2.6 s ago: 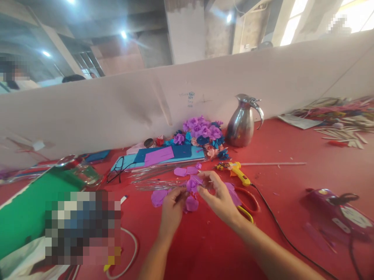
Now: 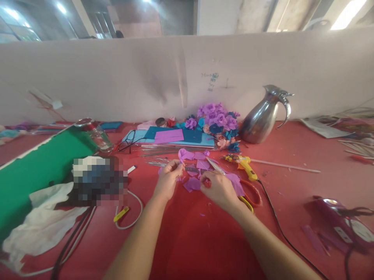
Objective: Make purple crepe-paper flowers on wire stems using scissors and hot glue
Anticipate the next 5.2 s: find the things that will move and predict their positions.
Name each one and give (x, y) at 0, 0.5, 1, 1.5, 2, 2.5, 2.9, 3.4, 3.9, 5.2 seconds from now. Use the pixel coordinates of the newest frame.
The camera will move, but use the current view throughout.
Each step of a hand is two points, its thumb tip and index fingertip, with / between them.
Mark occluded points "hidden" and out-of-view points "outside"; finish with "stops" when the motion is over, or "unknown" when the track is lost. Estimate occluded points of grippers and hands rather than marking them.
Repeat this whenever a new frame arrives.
purple crepe-paper flower on wire stem: (183, 156) (185, 157) (193, 166) (193, 168) (193, 170) (190, 166) (189, 167) (174, 161) (184, 167) (175, 163)
purple crepe-paper petal: (194, 184) (195, 176) (201, 169) (200, 171) (201, 171) (200, 171) (197, 173) (194, 165) (200, 168) (194, 172)
left hand: (184, 165)/(182, 168) (189, 168)/(186, 170) (200, 176)/(200, 174) (198, 176)/(198, 179) (197, 177)/(198, 179) (197, 176)/(196, 180) (195, 176)/(196, 180) (186, 171)/(184, 172) (197, 173)/(197, 175) (191, 171)/(188, 168)
right hand: (206, 187)/(201, 185) (202, 182)/(199, 182) (201, 173)/(202, 176) (202, 179)/(200, 180) (202, 180)/(201, 183) (198, 177)/(200, 182) (197, 177)/(203, 183) (206, 173)/(206, 176) (200, 171)/(203, 174) (199, 175)/(200, 177)

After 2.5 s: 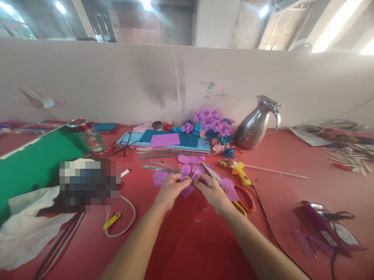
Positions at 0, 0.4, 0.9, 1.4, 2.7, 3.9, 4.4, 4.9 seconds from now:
purple crepe-paper flower on wire stem: (186, 170) (185, 172) (170, 165) (180, 171) (171, 167) (176, 172) (172, 171) (171, 169)
purple crepe-paper petal: (196, 176) (193, 178) (190, 170) (196, 172) (190, 176) (191, 178) (192, 175) (190, 193)
left hand: (192, 180)/(192, 185) (191, 181)/(191, 185) (182, 175)/(180, 176) (193, 178)/(192, 179) (187, 175)/(184, 172) (185, 181)/(187, 176) (190, 176)/(188, 171) unknown
right hand: (194, 182)/(195, 186) (193, 182)/(198, 188) (201, 178)/(202, 181) (196, 175)/(199, 179) (195, 180)/(196, 182) (202, 178)/(200, 180) (200, 176)/(198, 179) (228, 186)/(226, 186)

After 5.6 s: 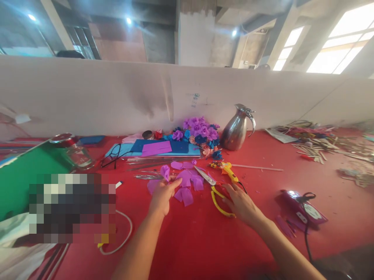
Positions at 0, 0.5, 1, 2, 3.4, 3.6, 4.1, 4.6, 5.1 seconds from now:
purple crepe-paper flower on wire stem: (165, 172) (164, 173) (168, 183) (171, 176) (182, 197) (179, 199) (179, 201) stops
purple crepe-paper petal: (186, 196) (186, 196) (186, 196) (186, 196) (186, 196) (186, 196) (185, 225) (184, 222) (184, 221)
scissors with yellow and red handles: (217, 191) (216, 201) (213, 218) (218, 187) (224, 189) stops
yellow hot glue gun: (227, 170) (227, 170) (227, 170) (227, 170) (237, 162) (233, 174) (225, 219) (214, 228) (212, 227)
left hand: (182, 179)/(179, 180) (184, 176)/(176, 183) (192, 182)/(181, 192) (185, 189)/(183, 183) (186, 216)/(186, 216) (184, 218)/(184, 215) (184, 219)/(184, 214) stops

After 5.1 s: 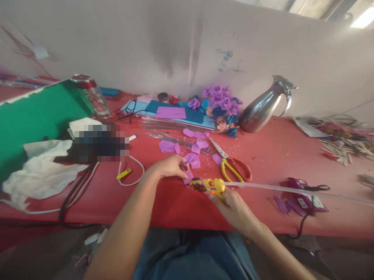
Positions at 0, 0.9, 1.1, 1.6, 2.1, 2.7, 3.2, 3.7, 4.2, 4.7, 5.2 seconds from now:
purple crepe-paper flower on wire stem: (186, 163) (187, 161) (187, 161) (187, 161) (187, 150) (197, 146) (194, 129) (200, 136) (209, 138) (211, 140) (211, 141)
purple crepe-paper petal: (188, 178) (188, 177) (189, 178) (189, 179) (193, 164) (201, 156) (216, 142) (209, 142) (211, 143) hidden hidden
yellow hot glue gun: (213, 187) (218, 184) (219, 183) (223, 179) (230, 146) (235, 148) stops
left hand: (189, 178)/(187, 172) (189, 178)/(186, 172) (189, 178)/(188, 173) (188, 178)/(186, 172) (192, 164)/(188, 160) (203, 162)/(199, 150) (195, 138)/(194, 141) (200, 141)/(197, 144) (201, 143)/(199, 147) (204, 146)/(202, 144) (203, 148)/(203, 148)
right hand: (211, 193)/(214, 202) (215, 189)/(218, 199) (216, 189)/(219, 197) (220, 184)/(230, 198) (232, 141)/(239, 150) (201, 159)/(198, 162) (219, 139)/(216, 142) (219, 138)/(210, 142) stops

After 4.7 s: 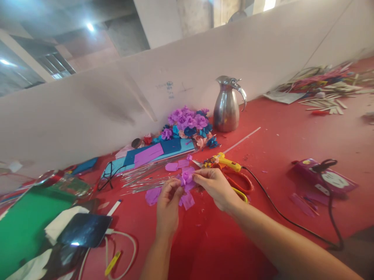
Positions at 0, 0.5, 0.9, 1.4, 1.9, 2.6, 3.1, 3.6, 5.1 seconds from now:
purple crepe-paper flower on wire stem: (187, 178) (188, 178) (183, 178) (182, 179) (183, 178) (185, 179) (181, 183) (181, 179) (161, 179)
left hand: (183, 187)/(182, 185) (184, 189)/(186, 188) (181, 187)/(181, 186) (180, 188)/(181, 186) (182, 189)/(184, 188) (184, 190)/(186, 190) (181, 189)/(181, 184) (181, 189)/(179, 186) (168, 185)/(166, 183)
right hand: (191, 176)/(185, 182) (191, 175)/(187, 182) (197, 171)/(188, 171) (182, 186)/(183, 191) (182, 186)/(182, 187) (182, 190)/(187, 189) (183, 189)/(187, 188) (184, 189)/(189, 188) (222, 161)/(221, 160)

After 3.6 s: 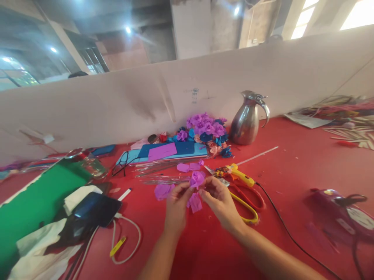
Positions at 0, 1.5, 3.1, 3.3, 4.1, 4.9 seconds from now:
purple crepe-paper flower on wire stem: (197, 180) (178, 175) (180, 174) stops
scissors with yellow and red handles: (237, 194) (237, 194) hidden (218, 220) (202, 219) (208, 217)
yellow hot glue gun: (237, 173) (237, 169) (249, 164) stops
left hand: (195, 189)/(193, 186) (184, 182)/(181, 180) (185, 185)/(186, 185) (187, 185)/(188, 187) (188, 187)/(190, 191) (189, 187)/(190, 187)
right hand: (200, 189)/(203, 190) (236, 171)/(235, 170) unknown

